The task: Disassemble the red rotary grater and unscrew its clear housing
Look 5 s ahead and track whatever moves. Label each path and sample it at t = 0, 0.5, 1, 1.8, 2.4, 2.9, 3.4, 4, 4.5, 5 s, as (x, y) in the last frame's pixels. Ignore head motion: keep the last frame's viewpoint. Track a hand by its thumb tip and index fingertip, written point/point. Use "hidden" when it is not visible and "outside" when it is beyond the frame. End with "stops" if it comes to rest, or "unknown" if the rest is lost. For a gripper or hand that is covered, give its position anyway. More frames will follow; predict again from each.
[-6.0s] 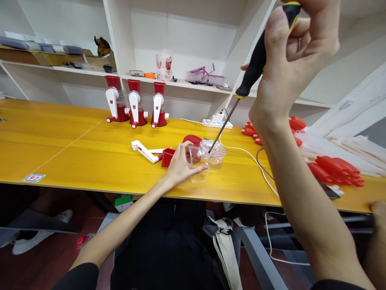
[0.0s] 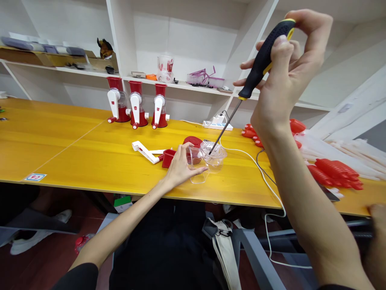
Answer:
black and yellow screwdriver: (247, 89) (244, 88) (249, 90) (254, 91) (252, 90) (250, 96) (240, 88) stops
clear plastic grater housing: (204, 160) (204, 160) (204, 160) (205, 160) (203, 163) (199, 165) stops
right hand: (283, 39)/(291, 24) (278, 40)/(279, 23) (257, 48)/outside (283, 46)/(304, 31) (268, 59)/(284, 37) (262, 74)/(278, 60) (255, 60)/(264, 41) (254, 66)/(262, 43) (252, 59)/(262, 48) (250, 62)/(263, 50)

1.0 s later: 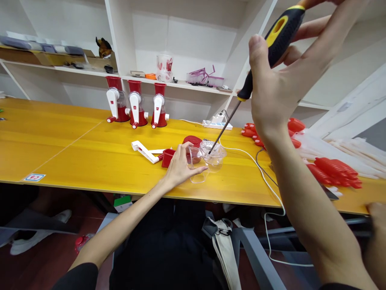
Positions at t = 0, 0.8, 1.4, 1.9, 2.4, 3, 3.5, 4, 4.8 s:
black and yellow screwdriver: (248, 89) (253, 90) (252, 89) (250, 95) (240, 87) (238, 87) (238, 87) (239, 87) (243, 92)
left hand: (207, 169)/(192, 146) (208, 169)/(193, 146) (207, 170)/(196, 141) (204, 163)/(190, 135) stops
right hand: (257, 47)/outside (282, 44)/(304, 30) (268, 58)/(284, 36) (262, 73)/(277, 59) (255, 59)/(264, 40) (253, 65)/(261, 42) (251, 58)/(261, 46) (249, 61)/(262, 49) (253, 68)/(269, 57)

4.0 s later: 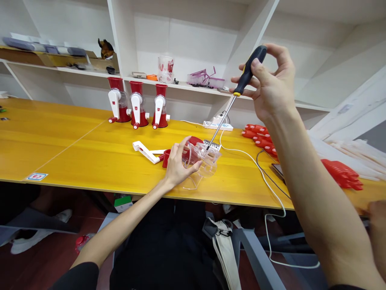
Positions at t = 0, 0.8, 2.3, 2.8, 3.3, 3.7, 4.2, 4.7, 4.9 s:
black and yellow screwdriver: (239, 89) (243, 93) (244, 90) (247, 91) (247, 92) (247, 90) (248, 91) (288, 139) (295, 146)
clear plastic grater housing: (198, 164) (199, 165) (200, 165) (200, 165) (200, 165) (200, 165) (200, 165) (205, 162) (208, 161)
left hand: (202, 162)/(190, 137) (203, 162)/(191, 137) (203, 164)/(192, 139) (204, 164)/(192, 139) (203, 164)/(192, 139) (203, 164)/(192, 139) (202, 163)/(191, 139) (205, 170)/(194, 147) (200, 166)/(197, 148)
right hand: (250, 63)/(263, 52) (253, 70)/(269, 60) (257, 59)/(269, 46) (262, 59)/(273, 48) (267, 59)/(272, 51) (265, 56)/(271, 49) (273, 56)/(278, 51) (346, 131)/(351, 135) (349, 143)/(353, 150)

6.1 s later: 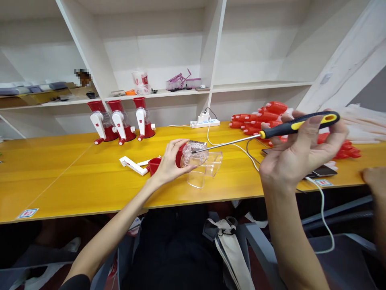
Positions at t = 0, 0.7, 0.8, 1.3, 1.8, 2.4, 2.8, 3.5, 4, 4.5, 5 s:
black and yellow screwdriver: (268, 133) (240, 93) (227, 89) (216, 90) (215, 90) (210, 92) (208, 91) (209, 92) (206, 91) (210, 92) (213, 91)
left hand: (198, 167)/(192, 142) (202, 169)/(204, 142) (205, 169)/(209, 149) (204, 163)/(209, 150) (202, 162)/(206, 149) (202, 161)/(202, 149) stops
right hand: (323, 119)/(329, 118) (254, 56)/(274, 32) (234, 53)/(251, 24) (217, 56)/(226, 30) (218, 60)/(219, 35) (205, 58)/(212, 29) (206, 62)/(212, 32) (210, 36)/(214, 35) (215, 27)/(207, 32) (232, 19)/(216, 28) (230, 20)/(220, 34)

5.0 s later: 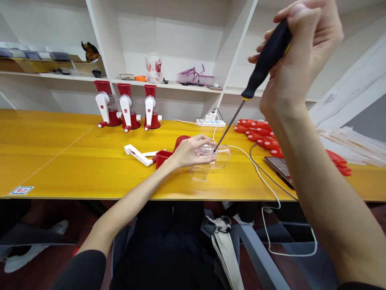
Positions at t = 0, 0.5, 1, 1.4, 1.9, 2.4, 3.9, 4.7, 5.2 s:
black and yellow screwdriver: (251, 88) (254, 89) (251, 88) (246, 86) (246, 88) (251, 87) (237, 85) (241, 86) (245, 86)
right hand: (298, 11)/(283, 24) outside/(287, 32) outside/(274, 36) outside/(260, 28) outside/(266, 34) (292, 1)/(272, 36) (269, 11)/(270, 19) (285, 4)/(266, 12) (278, 7)/(267, 19)

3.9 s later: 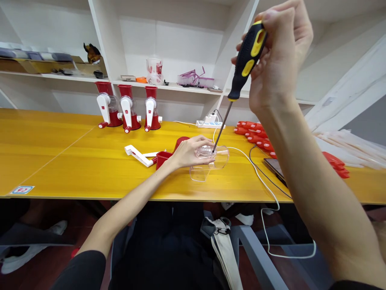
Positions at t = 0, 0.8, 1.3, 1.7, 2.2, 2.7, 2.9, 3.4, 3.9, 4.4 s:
black and yellow screwdriver: (236, 89) (240, 89) (245, 90) stops
right hand: (268, 19)/(269, 27) (282, 13)/(265, 21) (276, 16)/(266, 27) (279, 19)/(264, 27) (279, 16)/(275, 28) (289, 13)/(277, 28) (283, 12)/(276, 27) (287, 21)/(284, 27) (292, 22)/(293, 22) (274, 24)/(288, 28)

